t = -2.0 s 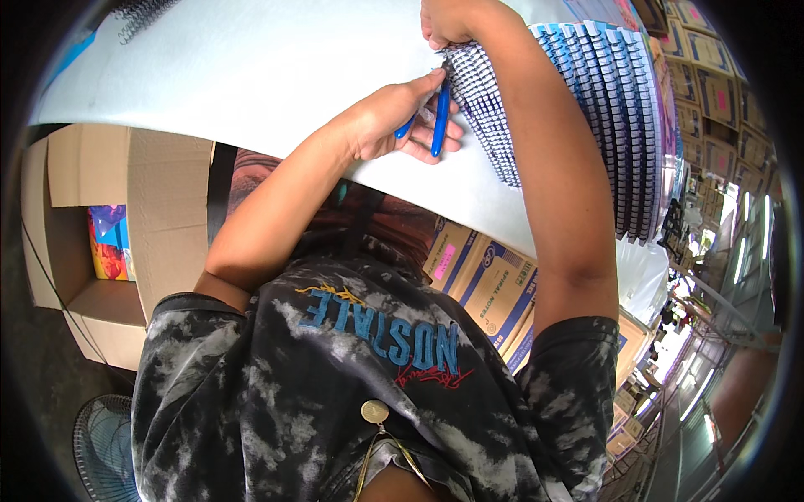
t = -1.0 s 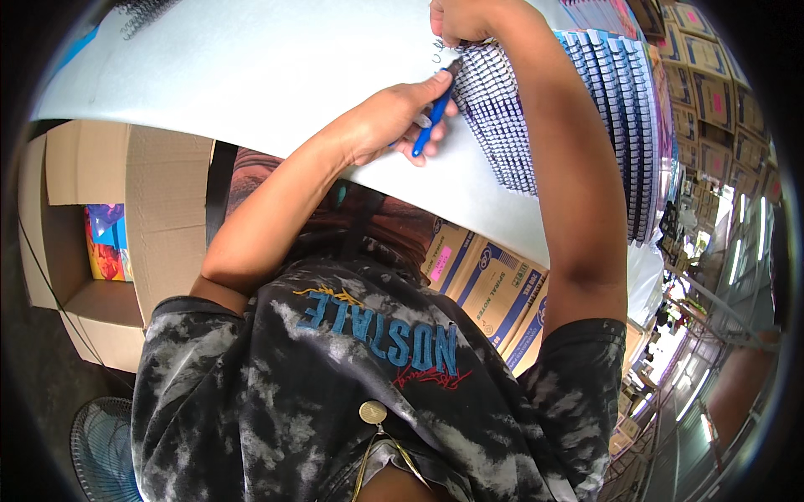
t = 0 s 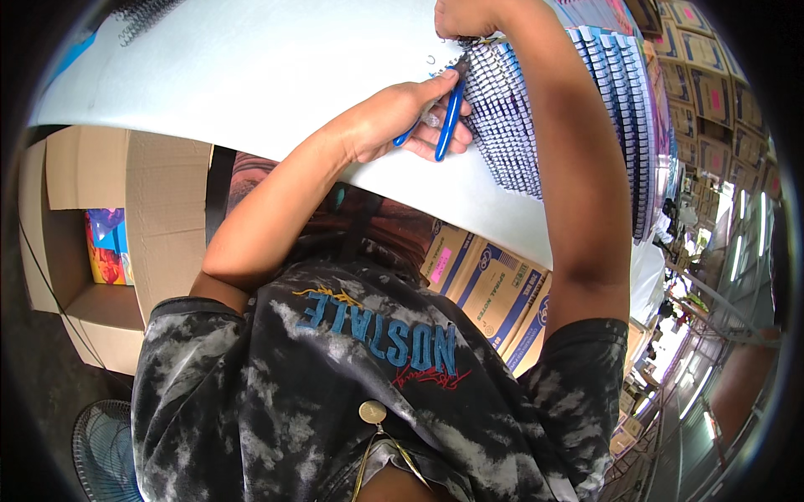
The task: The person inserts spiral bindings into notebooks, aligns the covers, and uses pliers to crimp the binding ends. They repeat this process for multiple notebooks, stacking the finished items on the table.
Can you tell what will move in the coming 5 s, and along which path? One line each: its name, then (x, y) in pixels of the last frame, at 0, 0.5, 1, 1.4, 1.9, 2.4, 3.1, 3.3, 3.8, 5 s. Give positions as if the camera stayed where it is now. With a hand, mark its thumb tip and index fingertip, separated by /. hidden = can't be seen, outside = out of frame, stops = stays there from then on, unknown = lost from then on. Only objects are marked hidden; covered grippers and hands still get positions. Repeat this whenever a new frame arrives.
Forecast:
blue-handled pliers: (443, 108) (457, 100) (459, 102) (467, 104) (440, 83) (420, 78) (434, 80) (449, 72) (430, 94) (420, 94)
left hand: (452, 73)/(468, 116) (461, 65)/(473, 112) (469, 67)/(480, 116) (472, 66)/(487, 119) (453, 41)/(474, 97) (423, 43)/(454, 92) (452, 52)/(464, 100) (465, 79)/(440, 92) (444, 60)/(461, 101) (427, 60)/(456, 108)
right hand: (456, 35)/(461, 31) (461, 41)/(460, 36) (478, 38)/(471, 33) (477, 12)/(465, 5) (734, 215)/(741, 215) (652, 181)/(660, 186) (559, 226)/(588, 207) (516, 168)/(579, 188) (525, 163)/(581, 191) (497, 153)/(578, 219)

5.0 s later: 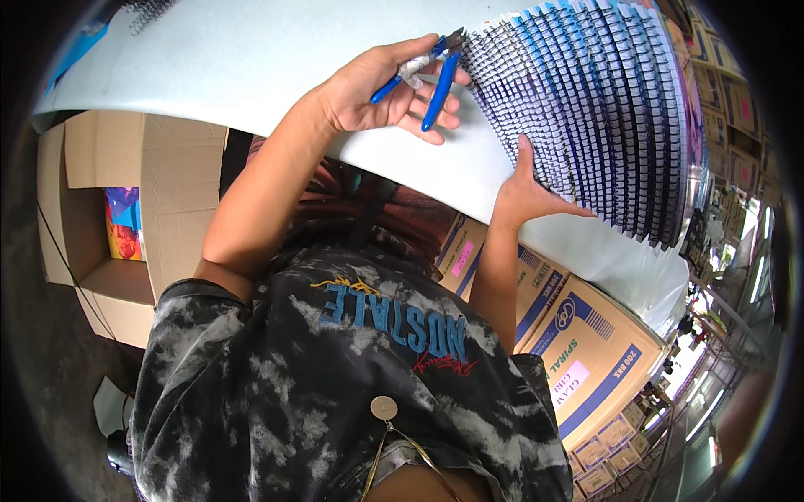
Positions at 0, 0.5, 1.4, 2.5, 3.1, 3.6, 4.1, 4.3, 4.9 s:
blue-handled pliers: (427, 73) (442, 56) (440, 53) (426, 82) (419, 85) (414, 84) (371, 41) outside outside
notebook stack with purple-pink cover: (609, 120) (609, 120) (609, 120) (609, 120) (609, 120) (609, 120) (577, 81) (581, 72) (542, 10)
notebook stack with yellow Glam Girl cover: (509, 107) (509, 107) (509, 107) (509, 107) (509, 107) (509, 107) (481, 101) (481, 92) (414, 47)
left hand: (431, 36)/(467, 87) (451, 57)/(428, 69) (444, 56)/(427, 86) (426, 43)/(444, 89) (411, 45)/(432, 93) (412, 44)/(421, 92) (356, 56)/(336, 45) (294, 11)/outside outside
right hand: (516, 138)/(601, 213) (501, 138)/(599, 209) (487, 134)/(593, 201) (485, 132)/(593, 198) (483, 136)/(589, 190) (477, 133)/(581, 185) (499, 164)/(546, 153) (539, 149)/(565, 125) (478, 93)/(504, 75)

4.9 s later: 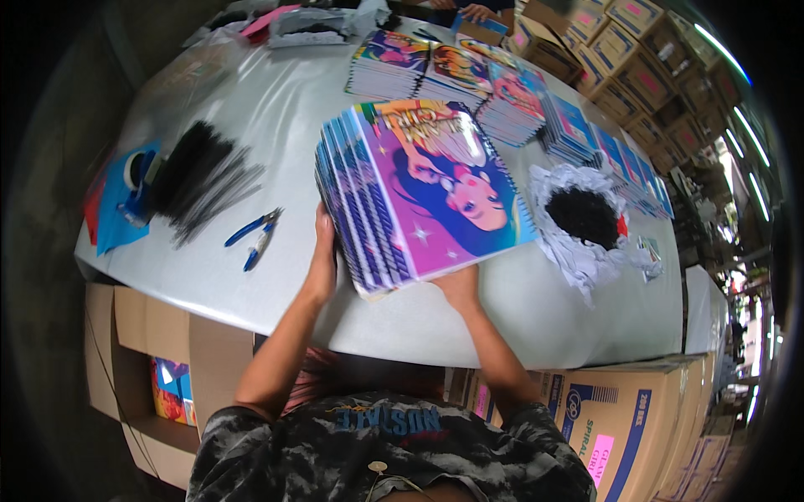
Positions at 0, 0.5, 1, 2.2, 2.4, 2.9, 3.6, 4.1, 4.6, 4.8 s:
notebook stack with purple-pink cover: (430, 191) (325, 155) (394, 176) (528, 276) (523, 274) (488, 303) (484, 314) (479, 341) (445, 75) (333, 47)
notebook stack with yellow Glam Girl cover: (364, 257) (315, 243) (337, 195) stops
left hand: (323, 221)/(331, 203) (240, 106)/(275, 129) (374, 127)/(354, 133) (486, 376)/(518, 252) (451, 347)/(476, 237) (423, 342)/(441, 198) (423, 344)/(445, 257) (407, 357)/(438, 275) (385, 84)/(357, 58) (285, 43)/(306, 50)
right hand: (420, 272)/(434, 248) (448, 145)/(399, 162) (477, 145)/(430, 131) (560, 259)/(536, 237) (565, 270)/(543, 253) (532, 294)/(510, 285) (519, 300)/(498, 295) (509, 346)/(493, 340) (509, 129)/(486, 126) (373, 44)/(360, 59)

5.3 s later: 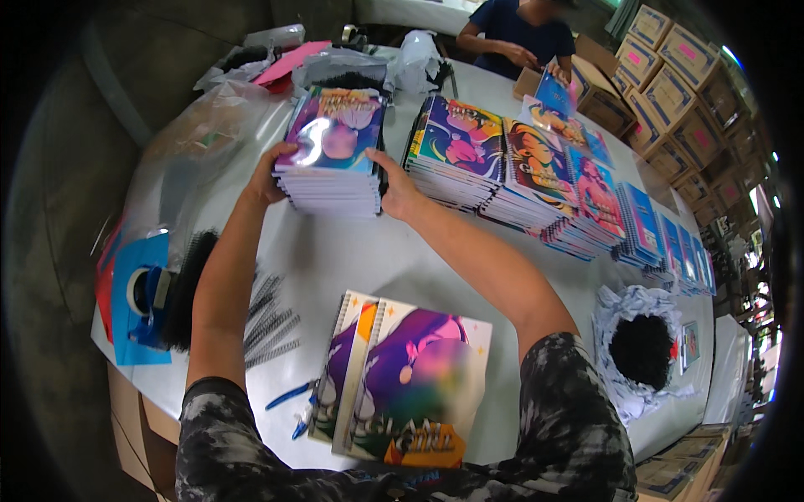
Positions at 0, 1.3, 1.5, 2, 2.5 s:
notebook stack with purple-pink cover: (333, 148) (371, 132) stops
left hand: (290, 143)/(304, 146) (323, 124)/(316, 106) (317, 257)/(311, 223) (354, 395)/(338, 348) (272, 290)/(228, 230)
right hand: (367, 153)/(360, 152) (521, 358)/(487, 343) (491, 381)/(454, 368) (438, 407)/(426, 380) (441, 427)/(449, 392)

